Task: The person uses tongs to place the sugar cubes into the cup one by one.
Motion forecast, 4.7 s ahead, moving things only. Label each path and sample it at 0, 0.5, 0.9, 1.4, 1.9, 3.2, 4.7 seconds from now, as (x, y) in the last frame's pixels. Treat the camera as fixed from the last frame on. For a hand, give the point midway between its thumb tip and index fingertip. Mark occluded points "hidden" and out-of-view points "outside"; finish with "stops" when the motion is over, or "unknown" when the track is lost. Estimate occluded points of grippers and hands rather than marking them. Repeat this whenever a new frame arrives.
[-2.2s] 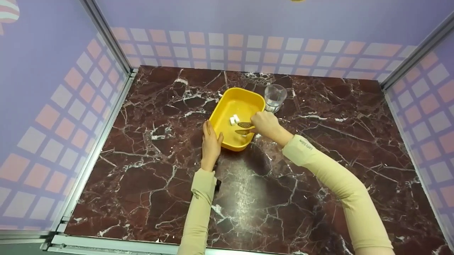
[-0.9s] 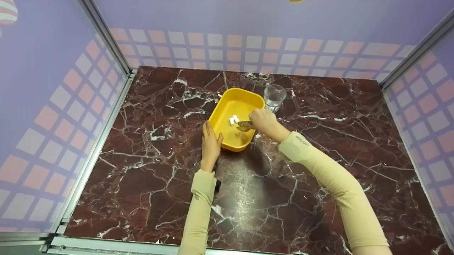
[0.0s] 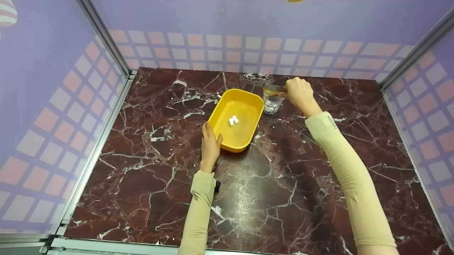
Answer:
metal tongs: (275, 92) (280, 92) (280, 93) (271, 91) (252, 106) (244, 123) (255, 103)
white sugar cube: (236, 121) (236, 121) (236, 121) (236, 121) (236, 121) (236, 121) (244, 99)
right hand: (280, 92) (285, 91) (285, 92) (276, 93) (258, 106) (250, 122) (261, 104)

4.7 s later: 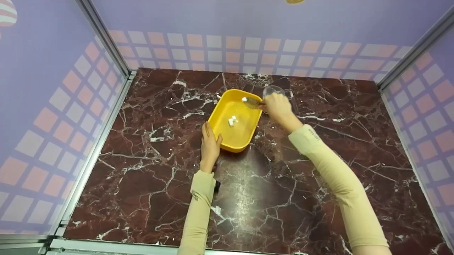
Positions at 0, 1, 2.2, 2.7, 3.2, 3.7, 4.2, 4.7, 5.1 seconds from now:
metal tongs: (255, 103) (284, 94) (262, 97) (248, 110) (240, 123) (238, 124) (239, 124) (240, 119) (245, 109)
white sugar cube: (244, 99) (274, 91) hidden hidden hidden hidden hidden hidden hidden
white sugar cube: (231, 124) (231, 124) (231, 124) (231, 124) (231, 124) (231, 124) (231, 123) (232, 118) (236, 107)
right hand: (261, 104) (288, 96) (267, 99) (253, 111) (245, 123) (243, 126) (246, 125) (245, 122) (251, 111)

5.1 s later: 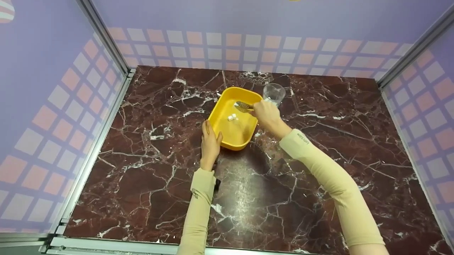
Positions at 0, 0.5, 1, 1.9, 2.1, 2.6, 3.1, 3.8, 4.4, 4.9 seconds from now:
metal tongs: (245, 107) (266, 93) (280, 93) (277, 93) (274, 92) (260, 96) (246, 110) (236, 118) stops
white sugar cube: (236, 105) (255, 89) (271, 88) hidden hidden hidden hidden hidden hidden hidden
right hand: (251, 109) (270, 94) (284, 93) (282, 95) (279, 95) (263, 97) (250, 110) (240, 117) stops

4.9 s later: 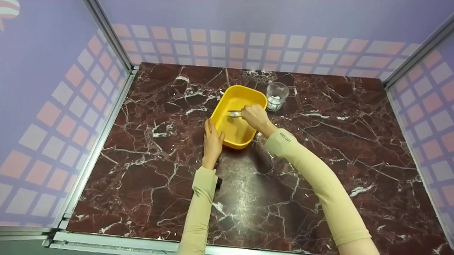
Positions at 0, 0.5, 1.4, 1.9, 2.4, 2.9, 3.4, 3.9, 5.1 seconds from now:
metal tongs: (236, 113) (244, 103) (283, 91) (282, 92) (278, 91) (260, 92) (250, 104) (246, 113) (247, 106)
white sugar cube: (232, 113) (237, 103) (275, 90) hidden hidden hidden hidden hidden hidden
right hand: (243, 113) (250, 104) (287, 91) (286, 93) (280, 91) (265, 93) (254, 104) (250, 112) (253, 108)

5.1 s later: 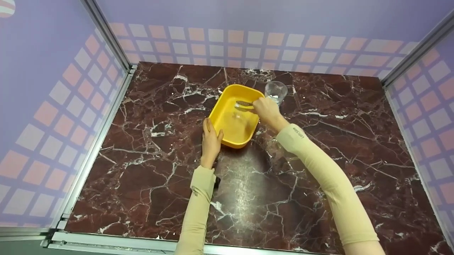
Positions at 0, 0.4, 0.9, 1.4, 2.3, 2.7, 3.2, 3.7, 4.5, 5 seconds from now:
metal tongs: (245, 106) (259, 93) (282, 86) (287, 91) (293, 94) (299, 101) (290, 115) (282, 126) (277, 132) (276, 132)
white sugar cube: (237, 106) (249, 90) (272, 83) hidden hidden hidden hidden hidden hidden hidden
right hand: (251, 107) (264, 94) (286, 89) (291, 93) (295, 96) (302, 103) (293, 118) (285, 128) (280, 136) (280, 136)

